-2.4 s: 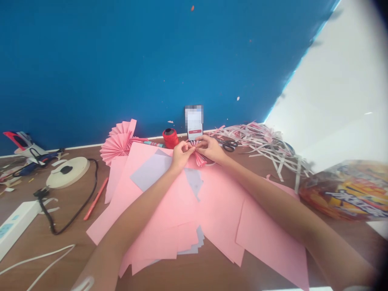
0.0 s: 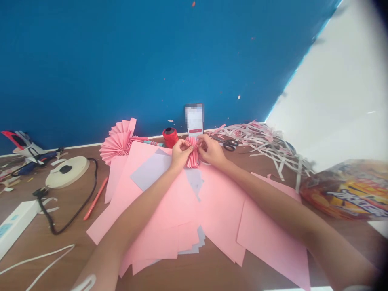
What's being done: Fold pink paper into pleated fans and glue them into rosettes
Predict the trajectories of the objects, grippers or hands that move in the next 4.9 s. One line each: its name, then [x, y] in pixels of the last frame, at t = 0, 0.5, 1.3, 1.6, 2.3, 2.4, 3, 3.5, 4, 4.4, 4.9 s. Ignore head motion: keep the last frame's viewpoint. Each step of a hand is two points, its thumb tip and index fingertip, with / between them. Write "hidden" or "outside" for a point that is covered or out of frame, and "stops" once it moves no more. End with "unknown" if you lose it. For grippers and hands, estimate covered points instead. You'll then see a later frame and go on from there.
right hand: [201, 146]/[196, 139] [200, 149]/[194, 149] [196, 148]/[196, 151] [196, 148]/[196, 151] [195, 151]/[195, 151] [195, 150]/[195, 151] [199, 148]/[199, 149] [199, 147]/[198, 147] [198, 150]/[196, 150] [200, 149]/[199, 150] [202, 148]/[202, 148]

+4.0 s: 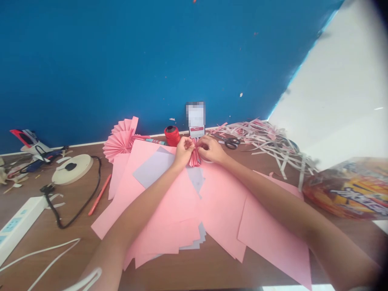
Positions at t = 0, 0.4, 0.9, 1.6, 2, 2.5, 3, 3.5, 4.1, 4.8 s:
left hand: [194, 145]/[191, 143] [194, 145]/[191, 142] [194, 145]/[192, 143] [193, 145]/[192, 144] [193, 145]/[192, 144] [192, 145]/[191, 144] [191, 145]/[190, 144] [188, 147]/[186, 148] [187, 141]/[186, 139] [180, 134]/[180, 145]
right hand: [200, 148]/[197, 148] [201, 148]/[201, 149] [203, 146]/[203, 146] [203, 144]/[202, 140] [202, 144]/[201, 139] [204, 144]/[205, 143] [212, 134]/[216, 131] [223, 140]/[219, 137] [208, 138]/[208, 140] [202, 147]/[203, 152]

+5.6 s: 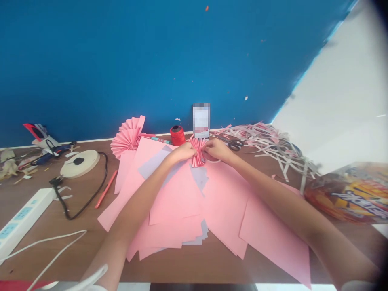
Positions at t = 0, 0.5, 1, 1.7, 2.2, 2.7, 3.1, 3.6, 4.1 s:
small pink pleated paper fan: [198, 151] [198, 151] [200, 148] [201, 150] [201, 150] [200, 143] [200, 142] [202, 143] [204, 148]
left hand: [195, 154]/[194, 157] [193, 153]/[191, 157] [199, 158]/[199, 162] [197, 151]/[198, 153] [197, 144]/[198, 149] [189, 137]/[192, 141] [191, 135]/[192, 141] [194, 136]/[192, 140] [201, 143]/[200, 146]
right hand: [206, 149]/[203, 152] [206, 150]/[202, 154] [211, 148]/[210, 150] [208, 147]/[208, 152] [206, 145]/[206, 149] [210, 130]/[209, 135] [214, 129]/[215, 134] [216, 128]/[219, 134] [211, 133]/[211, 137]

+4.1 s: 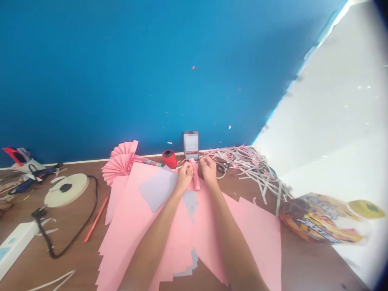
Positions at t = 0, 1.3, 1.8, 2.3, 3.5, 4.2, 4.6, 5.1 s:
small pink pleated paper fan: [195, 173] [195, 171] [199, 171] [199, 171] [200, 172] [193, 168] [192, 165] [196, 164]
left hand: [192, 167]/[191, 170] [193, 166]/[192, 170] [201, 174]/[203, 177] [204, 176]/[206, 180] [193, 166]/[192, 169] [186, 162]/[184, 165] stops
right hand: [201, 159]/[201, 163] [210, 155]/[209, 158] [212, 156]/[208, 157] [204, 164]/[201, 158] [210, 153]/[205, 155] [215, 153]/[214, 151] [215, 153]/[215, 150] [222, 151]/[219, 148]

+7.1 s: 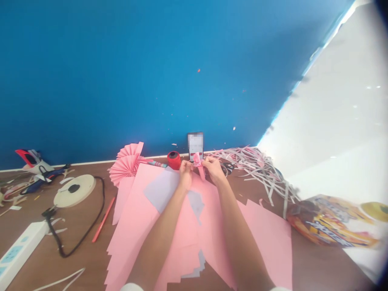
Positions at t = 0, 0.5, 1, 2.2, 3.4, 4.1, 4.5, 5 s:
small pink pleated paper fan: [198, 165] [196, 166] [201, 168] [197, 174] [210, 167] [206, 171] [198, 163] [201, 158]
left hand: [191, 162]/[190, 167] [187, 160]/[188, 163] [196, 161]/[196, 165] [202, 171]/[203, 173] [207, 173]/[209, 176] [209, 174]/[212, 174] [198, 162]/[200, 162] [198, 161]/[201, 154]
right hand: [202, 163]/[210, 166] [203, 165]/[206, 167] [202, 161]/[206, 166] [214, 168]/[211, 172] [221, 153]/[218, 153] [202, 157]/[199, 157] [210, 152]/[206, 158] [203, 157]/[203, 157]

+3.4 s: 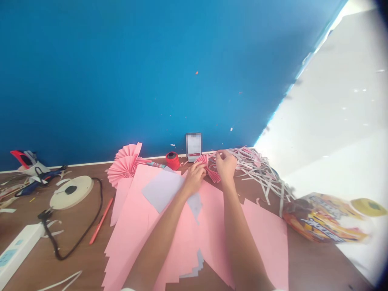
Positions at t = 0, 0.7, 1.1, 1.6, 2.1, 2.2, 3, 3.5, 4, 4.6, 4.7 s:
small pink pleated paper fan: [207, 167] [203, 171] [196, 164] [199, 158] [197, 158] [197, 158] [235, 149] [205, 157] [201, 159] [194, 162] [193, 162]
red thread spool: [173, 161] [173, 161] [173, 161] [173, 161] [173, 161] [173, 161] [167, 159] [163, 158] stops
left hand: [205, 174]/[207, 177] [206, 174]/[209, 174] [196, 162]/[198, 163] [196, 161]/[198, 155] [198, 164]/[195, 153] [198, 166]/[195, 153] [182, 163]/[184, 161] [191, 164]/[194, 160] [199, 162]/[199, 164] [191, 158]/[193, 166] [190, 158]/[192, 164]
right hand: [219, 154]/[215, 153] [199, 157]/[197, 157] [207, 153]/[203, 159] [200, 157]/[201, 157] [203, 163]/[197, 157] [203, 163]/[197, 157] [235, 149]/[236, 148] [207, 154]/[207, 153] [202, 156]/[202, 154] [196, 160]/[195, 157] [195, 158]/[194, 156]

